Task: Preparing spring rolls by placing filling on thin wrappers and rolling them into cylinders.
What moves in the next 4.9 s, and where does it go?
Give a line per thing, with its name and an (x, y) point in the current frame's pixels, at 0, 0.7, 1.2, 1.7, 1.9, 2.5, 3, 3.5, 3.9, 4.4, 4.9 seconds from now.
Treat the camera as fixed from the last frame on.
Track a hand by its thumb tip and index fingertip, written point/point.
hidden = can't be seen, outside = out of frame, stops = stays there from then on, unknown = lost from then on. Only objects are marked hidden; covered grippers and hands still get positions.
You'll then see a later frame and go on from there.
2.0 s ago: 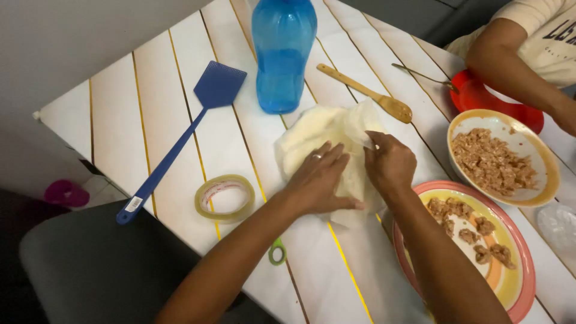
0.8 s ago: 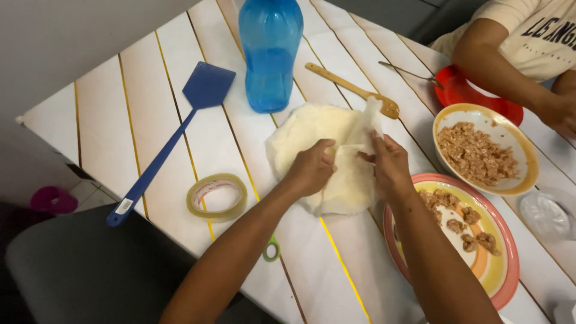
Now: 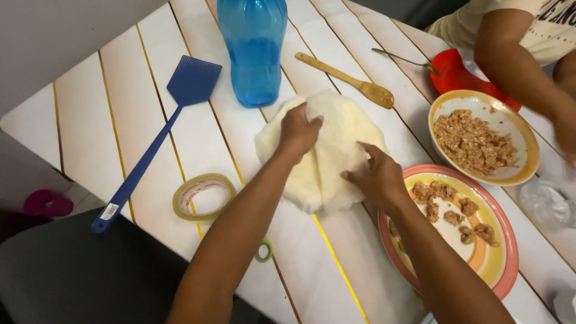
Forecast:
thin translucent spring roll wrapper: (340, 144) (328, 135) (326, 136) (329, 134) (325, 134) (319, 122) (309, 131) (327, 126) (332, 117) (312, 119) (304, 117)
left hand: (321, 118)/(314, 106) (316, 109)/(310, 103) (322, 112)/(319, 103) (331, 110)/(325, 105) (334, 104)/(322, 107) (318, 97)/(316, 92) (307, 108)/(295, 98) (331, 107)/(332, 100) (319, 104)/(317, 100) (307, 96)/(301, 95) (294, 84)/(277, 92)
right hand: (340, 176)/(356, 144) (358, 181)/(351, 162) (305, 201)/(298, 196) (302, 200)/(296, 196) (302, 202)/(296, 198) (304, 205)/(296, 200) (304, 207)/(294, 201) (303, 206)/(294, 201) (304, 208)/(294, 202) (305, 205)/(297, 202) (306, 209)/(299, 204)

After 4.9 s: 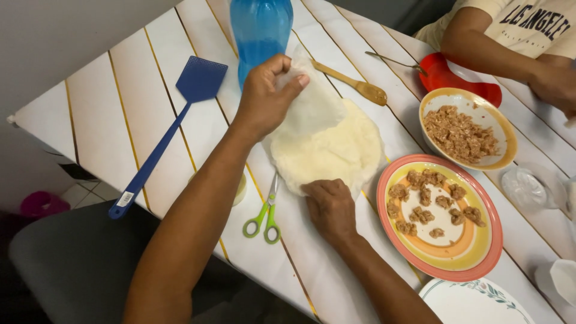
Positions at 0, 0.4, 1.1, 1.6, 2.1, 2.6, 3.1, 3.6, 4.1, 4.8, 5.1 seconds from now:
thin translucent spring roll wrapper: (313, 103) (306, 114) (412, 255) outside outside outside outside outside outside outside outside
left hand: (305, 75)/(290, 82) (319, 86)/(325, 79) (407, 319)/(413, 319) outside/(418, 288) outside/(428, 302) outside outside outside outside outside outside
right hand: (311, 194)/(304, 189) (322, 194)/(318, 184) (445, 255)/(416, 253) outside outside outside outside outside outside outside outside

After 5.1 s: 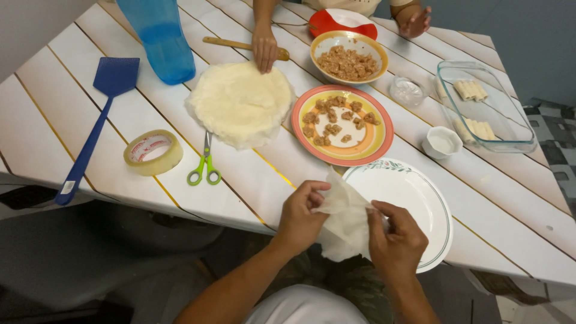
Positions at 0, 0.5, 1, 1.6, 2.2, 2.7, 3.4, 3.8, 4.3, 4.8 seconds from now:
thin translucent spring roll wrapper: (349, 221) (357, 215) (379, 199) (382, 200) (383, 205) (382, 200) (385, 203) (385, 210) (384, 198) (375, 223)
thin translucent spring roll wrapper: (329, 203) (325, 199) (311, 191) (312, 192) (309, 192) (307, 184) (297, 184) (263, 178) (261, 177) (263, 186)
left hand: (332, 211)/(329, 187) (311, 208)/(315, 181) (304, 185)/(300, 175) (301, 185)/(299, 180) (295, 184)/(294, 180) (295, 177)/(295, 172) (284, 171)/(284, 174) (271, 169)/(273, 165) (270, 175)/(273, 170) (272, 183)/(273, 182)
right hand: (374, 209)/(375, 204) (387, 204)/(389, 203) (405, 200)/(409, 201) (413, 198)/(415, 202) (413, 201)/(419, 202) (411, 204)/(415, 203) (418, 206)/(422, 206) (419, 208)/(426, 206) (390, 224)/(388, 219) (395, 253)/(399, 229)

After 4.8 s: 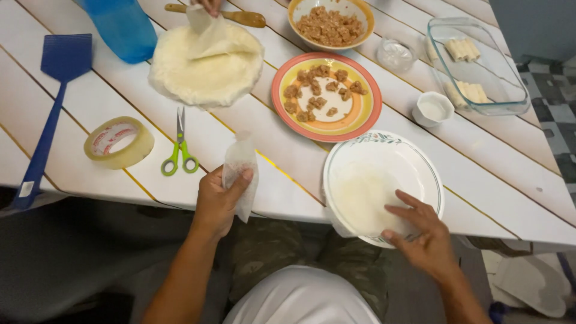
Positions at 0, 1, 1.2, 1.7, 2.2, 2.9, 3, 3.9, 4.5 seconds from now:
thin translucent spring roll wrapper: (364, 203) (363, 196) (364, 189) (366, 197) (371, 195) (387, 190) (389, 190) (390, 195) (393, 191)
thin translucent spring roll wrapper: (241, 175) (226, 169) (223, 180) (249, 181) (255, 186) (265, 190) (263, 191) (266, 202) (265, 206)
left hand: (250, 172)/(252, 170) (228, 187)/(229, 176) (225, 190)/(227, 178) (248, 192)/(251, 183) (260, 196)/(263, 192) (266, 200)/(268, 197) (264, 201)/(267, 197) (264, 205)/(267, 201) (262, 209)/(264, 206)
right hand: (386, 233)/(389, 208) (388, 183)/(397, 179) (391, 182)/(396, 182) (356, 248)/(367, 217) (377, 231)/(372, 224) (435, 212)/(420, 200) (440, 215)/(427, 204) (419, 175)/(422, 176) (413, 169)/(412, 156)

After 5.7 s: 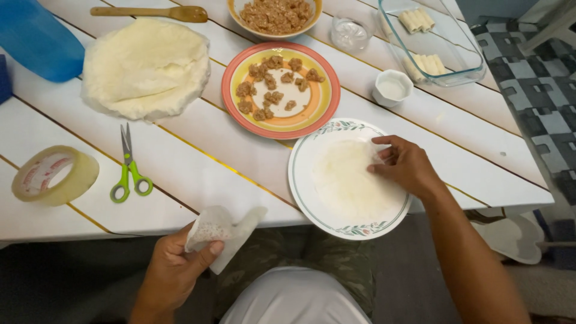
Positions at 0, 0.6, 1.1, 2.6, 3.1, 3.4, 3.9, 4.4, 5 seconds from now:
thin translucent spring roll wrapper: (225, 234) (212, 238) (192, 228) (148, 80) (172, 25) (152, 77) (179, 53) (157, 87) (150, 90)
left hand: (220, 245)/(228, 232) (204, 245)/(212, 235) (184, 232)/(188, 224) (126, 65)/(127, 60) (151, 6)/outside (143, 70)/(126, 56) (164, 38)/(148, 24) (139, 82)/(124, 66) (143, 93)/(132, 76)
right hand: (370, 170)/(373, 144) (369, 157)/(371, 147) (373, 152)/(371, 159) (372, 150)/(371, 155) (374, 150)/(372, 153) (374, 152)/(373, 153) (375, 152)/(373, 153) (374, 155)/(374, 152) (378, 150)/(383, 135)

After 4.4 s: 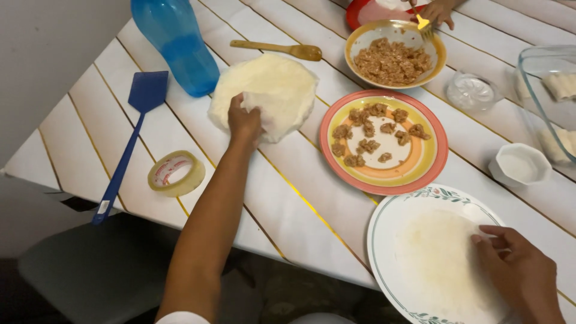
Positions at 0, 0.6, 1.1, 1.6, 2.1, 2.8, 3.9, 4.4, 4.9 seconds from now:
thin translucent spring roll wrapper: (265, 112) (261, 116) (254, 117) stops
small lump of brown meat filling: (384, 157) (384, 157) (384, 157) (384, 157) (381, 162) (379, 160) (466, 235) (441, 271) (444, 280)
left hand: (256, 110)/(248, 95) (259, 123)/(254, 108) (299, 160)/(297, 148) (292, 172)/(292, 162) (289, 172)/(291, 164) (290, 174)/(291, 166) (293, 186)/(295, 175) (362, 225)/(369, 209) (439, 277)/(436, 270)
right hand: (480, 239)/(479, 235) (486, 233)/(496, 217) (426, 171)/(418, 156) (378, 155)/(370, 136) (385, 162)/(380, 143) (380, 160)/(380, 147) (472, 228)/(465, 224) (442, 292)/(444, 262) (449, 290)/(453, 278)

